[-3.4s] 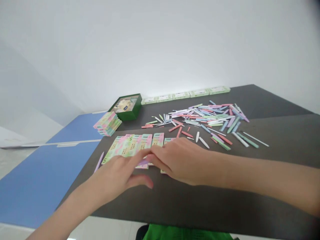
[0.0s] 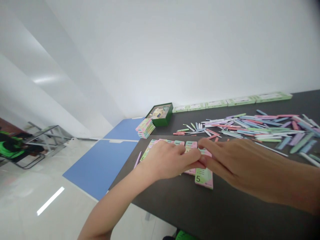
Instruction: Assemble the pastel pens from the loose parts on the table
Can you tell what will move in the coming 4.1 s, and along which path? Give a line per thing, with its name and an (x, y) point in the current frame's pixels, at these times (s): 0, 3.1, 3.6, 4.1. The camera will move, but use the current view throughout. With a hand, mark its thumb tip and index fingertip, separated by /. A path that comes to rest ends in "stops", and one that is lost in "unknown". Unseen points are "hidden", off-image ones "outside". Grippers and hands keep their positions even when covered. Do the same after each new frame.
lilac pen with white refill: hidden (202, 151) (203, 156) (208, 160)
left hand: (203, 163)/(189, 157) (200, 152)/(204, 157) (209, 158)/(200, 165) (201, 149)/(208, 158)

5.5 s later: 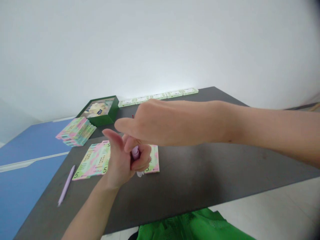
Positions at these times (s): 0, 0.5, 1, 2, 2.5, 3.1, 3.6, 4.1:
lilac pen with white refill: (136, 154) (142, 153) (129, 140) (132, 128) (149, 186) outside (153, 233) (115, 176)
left hand: (108, 124)/(145, 157) (123, 126)/(151, 146) (129, 127)/(136, 147) (122, 140)/(138, 133) (159, 208)/(151, 158) outside/(163, 225) outside/(162, 204) (70, 158)/(95, 169)

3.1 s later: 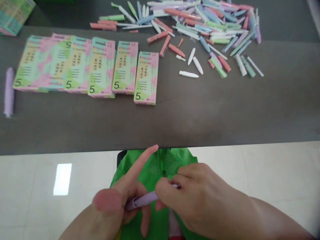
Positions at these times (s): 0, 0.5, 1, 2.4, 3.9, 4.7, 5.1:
lilac pen with white refill: (146, 199) (134, 167) hidden (120, 92) hidden (158, 83) (152, 88)
left hand: (139, 199)/(149, 154) (153, 194)/(155, 137) unknown
right hand: (167, 194)/(163, 198) (140, 176)/(138, 171) (132, 116)/(126, 106) (151, 124)/(155, 143) unknown

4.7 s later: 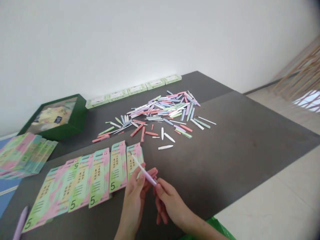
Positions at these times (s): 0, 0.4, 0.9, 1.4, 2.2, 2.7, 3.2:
lilac pen with white refill: (146, 174) (142, 182) (137, 189) (137, 210) outside outside outside
left hand: (144, 175)/(145, 167) (145, 181)/(148, 182) (139, 199)/(145, 208) (134, 220)/(139, 227) outside outside outside
right hand: (154, 182)/(149, 193) (153, 196)/(151, 201) (146, 183)/(144, 160) (139, 201)/(137, 194) outside outside/(140, 218) outside

